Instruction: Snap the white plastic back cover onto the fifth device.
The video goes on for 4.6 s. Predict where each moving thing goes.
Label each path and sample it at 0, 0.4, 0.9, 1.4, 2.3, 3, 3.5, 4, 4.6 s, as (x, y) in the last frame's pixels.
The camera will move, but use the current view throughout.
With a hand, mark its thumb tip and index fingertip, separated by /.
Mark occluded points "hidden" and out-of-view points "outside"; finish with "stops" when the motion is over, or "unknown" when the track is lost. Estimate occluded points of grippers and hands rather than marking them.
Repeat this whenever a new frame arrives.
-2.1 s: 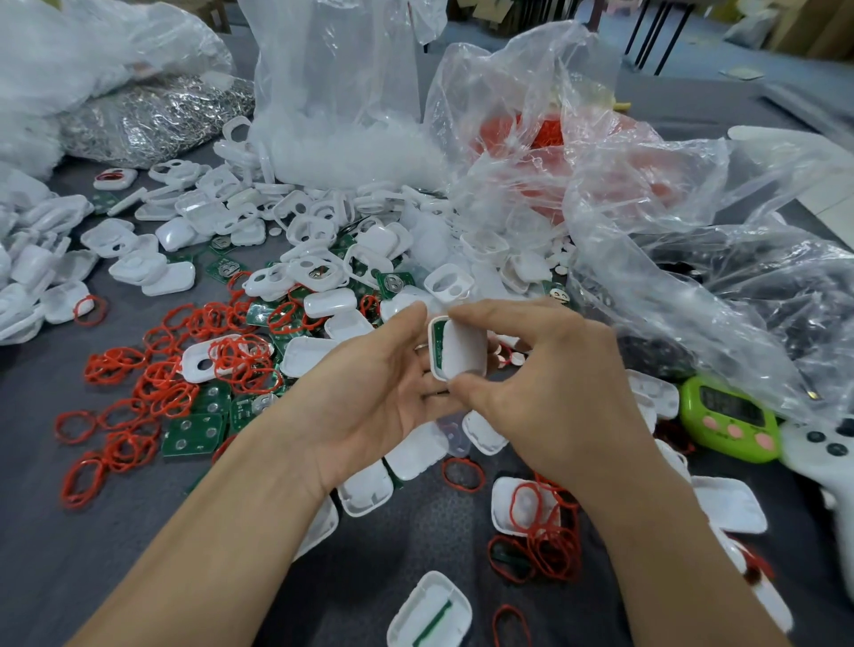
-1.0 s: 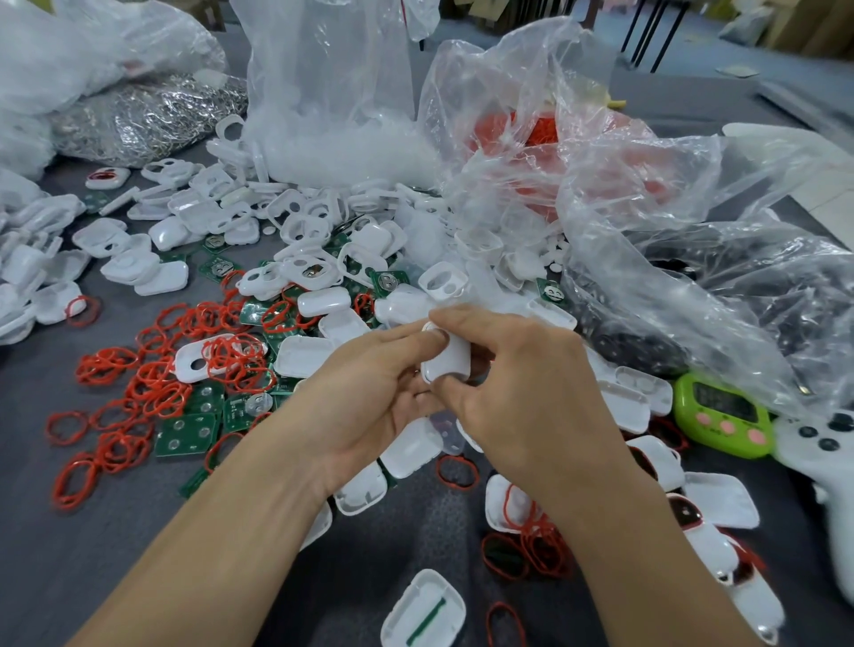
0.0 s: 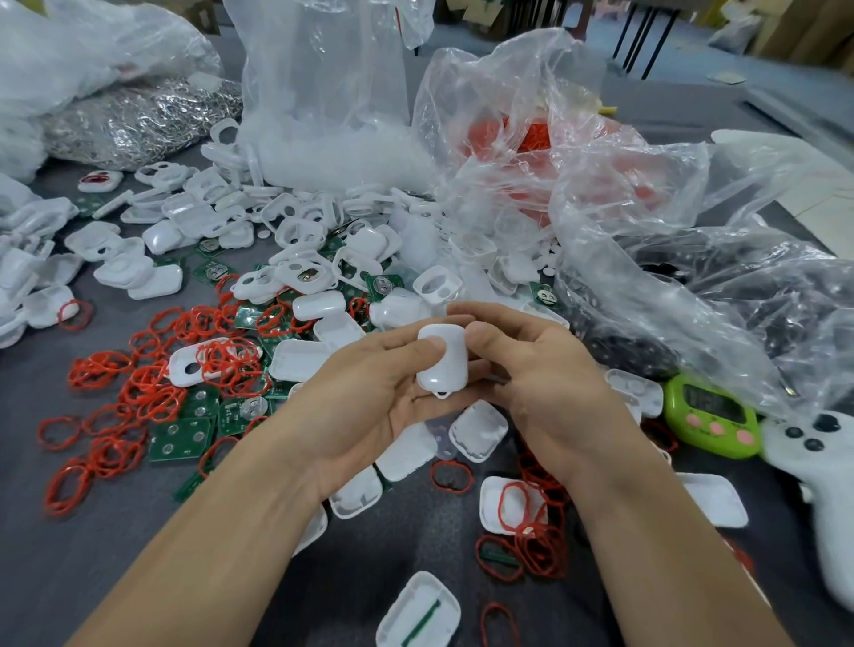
white keychain device with red-rimmed black face: (442, 359) (443, 366) (437, 348) (449, 352) (451, 350) (438, 365) (453, 352) (447, 360) (455, 333)
left hand: (446, 344)/(476, 328) (449, 350)/(481, 338) (439, 340)/(471, 318) (436, 331)/(447, 313) (438, 338)/(445, 316) (425, 352)/(431, 331) (441, 359)/(448, 324) (433, 366)/(434, 333) (475, 346)/(445, 379)
right hand: (465, 333)/(448, 317) (461, 336)/(450, 326) (453, 325)/(431, 336) (460, 322)/(439, 328) (467, 321)/(445, 340) (453, 338)/(446, 367) (458, 339)/(438, 333) (451, 343)/(430, 341) (464, 327)/(439, 336)

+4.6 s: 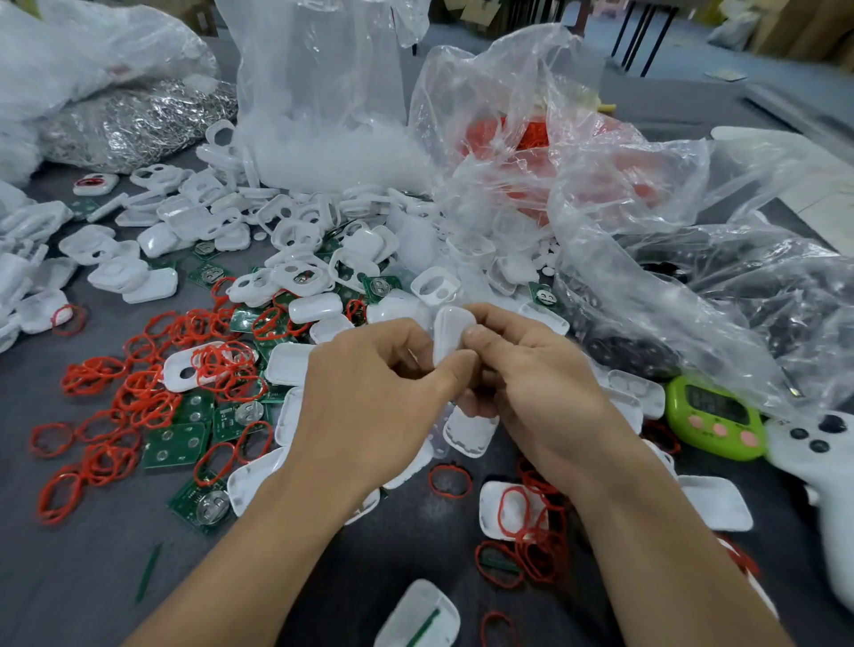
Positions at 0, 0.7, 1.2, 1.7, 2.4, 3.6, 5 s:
left hand: (472, 348)/(442, 381) (451, 347)/(444, 392) (457, 326)/(449, 308) (449, 341)/(440, 311) (449, 333)/(446, 317) (441, 324)/(439, 294) (430, 344)/(439, 318)
right hand: (461, 329)/(436, 338) (445, 339)/(413, 343) (457, 337)/(440, 315) (458, 351)/(442, 316) (453, 322)/(426, 316) (451, 331)/(432, 311) (448, 359)/(440, 314)

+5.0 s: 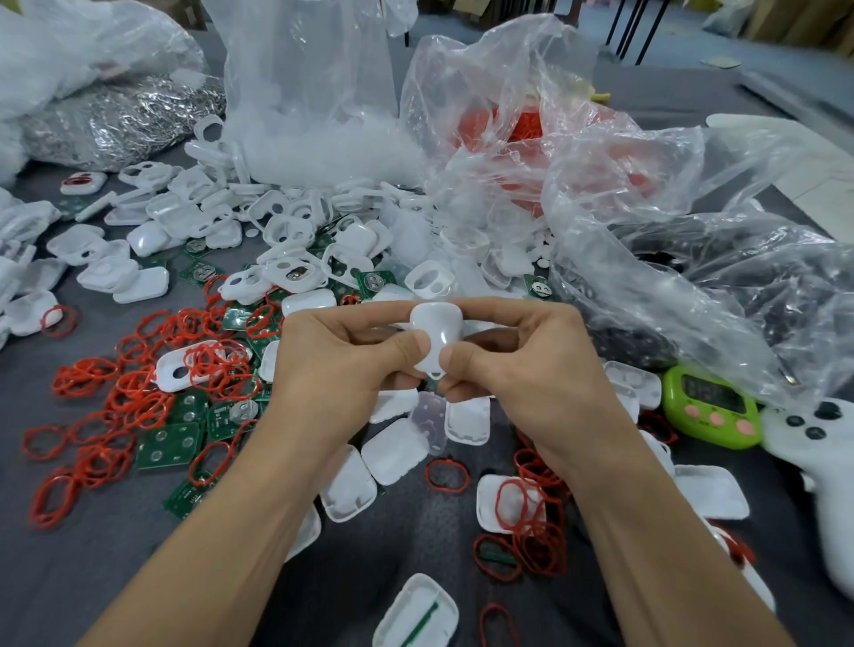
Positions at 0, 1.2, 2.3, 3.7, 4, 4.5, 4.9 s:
white keychain device with red-rimmed black face: (436, 336) (448, 350) (445, 343) (433, 334) (439, 332) (438, 334) (435, 338)
left hand: (425, 339)/(433, 312) (442, 335)/(464, 300) (437, 329)/(456, 300) (436, 321)/(435, 305) (435, 330)/(438, 311) (438, 323)/(420, 325) (428, 336)/(414, 340)
right hand: (443, 354)/(434, 308) (443, 340)/(420, 330) (442, 351)/(447, 324) (446, 340)/(439, 321) (445, 338)/(450, 332) (442, 333)/(452, 335) (446, 338)/(457, 327)

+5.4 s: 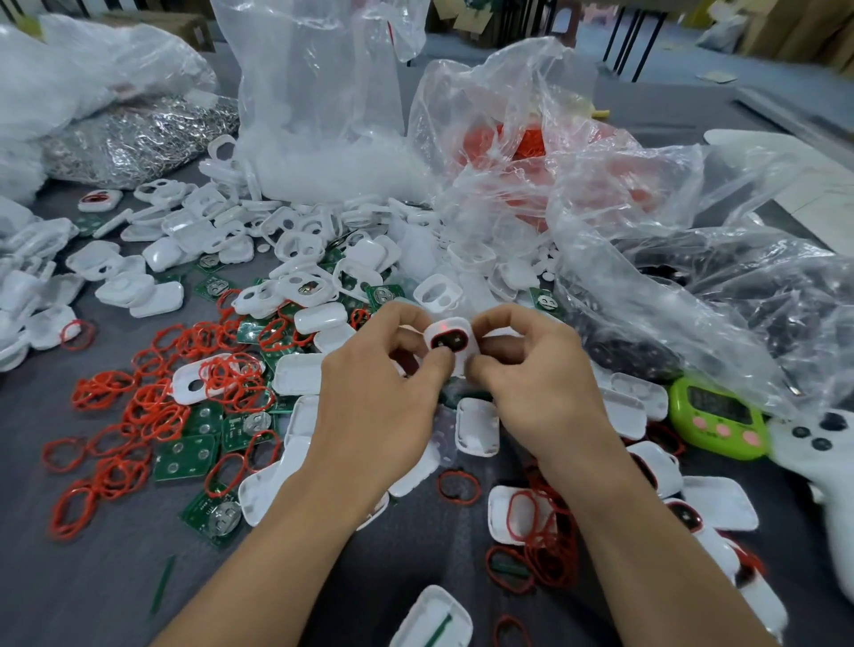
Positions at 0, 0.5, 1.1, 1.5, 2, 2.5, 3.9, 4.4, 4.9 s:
white keychain device with red-rimmed black face: (451, 344) (454, 354) (455, 355) (450, 355) (453, 350) (449, 353) (445, 328) (452, 334) (460, 345)
left hand: (448, 347)/(439, 338) (445, 359)/(435, 354) (444, 360)/(436, 351) (439, 361)/(432, 355) (445, 346)/(437, 339) (446, 349)/(437, 346) (443, 342)/(455, 369) (447, 342)/(460, 369) (450, 346)/(446, 336)
right hand: (462, 351)/(464, 343) (453, 359)/(476, 372) (459, 361)/(476, 352) (460, 364)/(471, 349) (457, 351)/(468, 338) (458, 355)/(471, 350) (448, 329)/(454, 325) (457, 334)/(464, 334) (468, 347)/(468, 333)

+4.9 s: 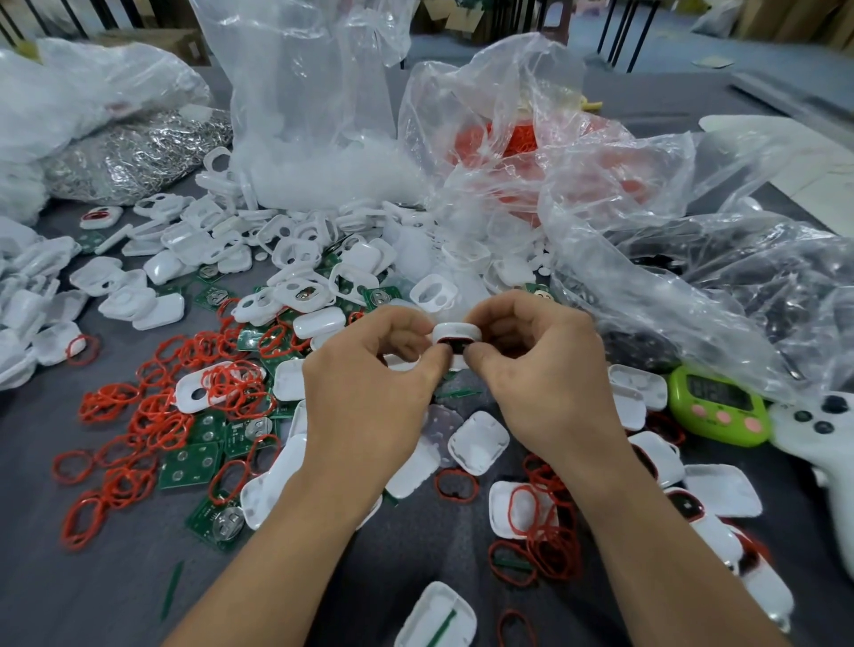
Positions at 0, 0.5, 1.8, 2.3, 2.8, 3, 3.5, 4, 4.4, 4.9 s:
left hand: (445, 344)/(440, 335) (447, 359)/(454, 337) (444, 337)/(453, 324) (455, 341)/(459, 324) (446, 340)/(453, 328) (447, 341)/(455, 328) (442, 335)/(454, 327) (450, 334)/(458, 326) (454, 326)/(451, 331) (451, 339)/(458, 328)
right hand: (463, 345)/(462, 331) (464, 349)/(466, 335) (449, 364)/(454, 327) (464, 379)/(450, 335) (453, 361)/(446, 331) (455, 374)/(447, 337) (451, 358)/(444, 331) (455, 353)/(448, 337) (454, 382)/(439, 342) (455, 373)/(446, 334)

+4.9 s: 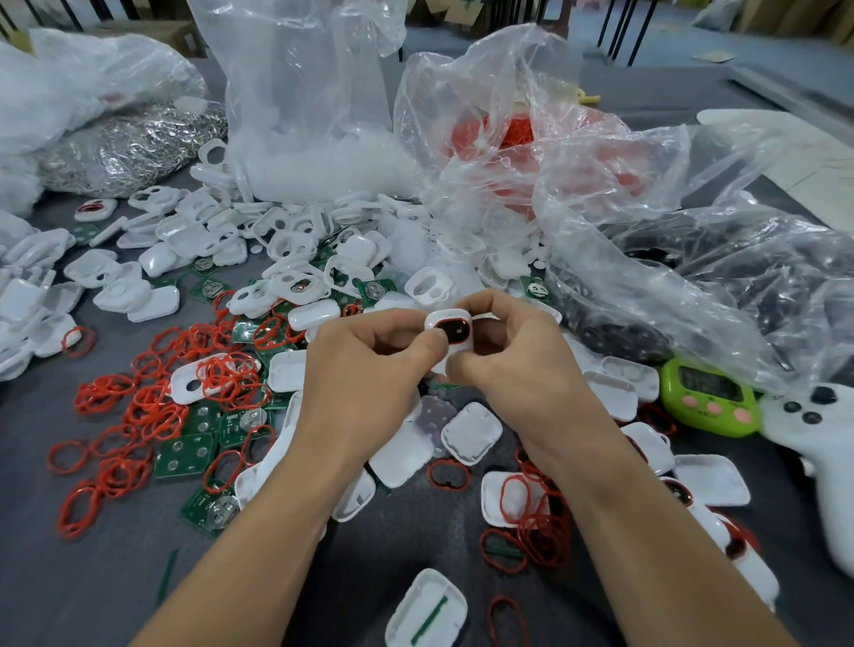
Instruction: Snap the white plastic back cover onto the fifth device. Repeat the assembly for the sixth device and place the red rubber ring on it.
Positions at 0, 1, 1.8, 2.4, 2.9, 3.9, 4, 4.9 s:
white keychain device with red-rimmed black face: (448, 337) (450, 346) (461, 336) (672, 421) (685, 437) (710, 469) stops
white front shell with cutouts: (428, 285) (428, 285) (428, 285) (428, 285) (428, 285) (418, 299) (416, 320) (407, 337)
clear plastic bag of black parts: (706, 277) (706, 277) (706, 277) (706, 277) (706, 277) (706, 277) (706, 277) (718, 253)
left hand: (445, 329)/(452, 319) (449, 330)/(453, 327) (456, 329)/(468, 314) (500, 394)/(508, 338) (476, 392)/(459, 295) (379, 287)/(400, 266) (395, 305)/(426, 277) (409, 345)/(426, 310)
right hand: (449, 363)/(440, 325) (450, 350)/(449, 337) (469, 367)/(450, 323) (691, 438)/(661, 390) (701, 425)/(646, 394) (404, 319)/(408, 250) (400, 334)/(399, 270) (632, 222)/(608, 222)

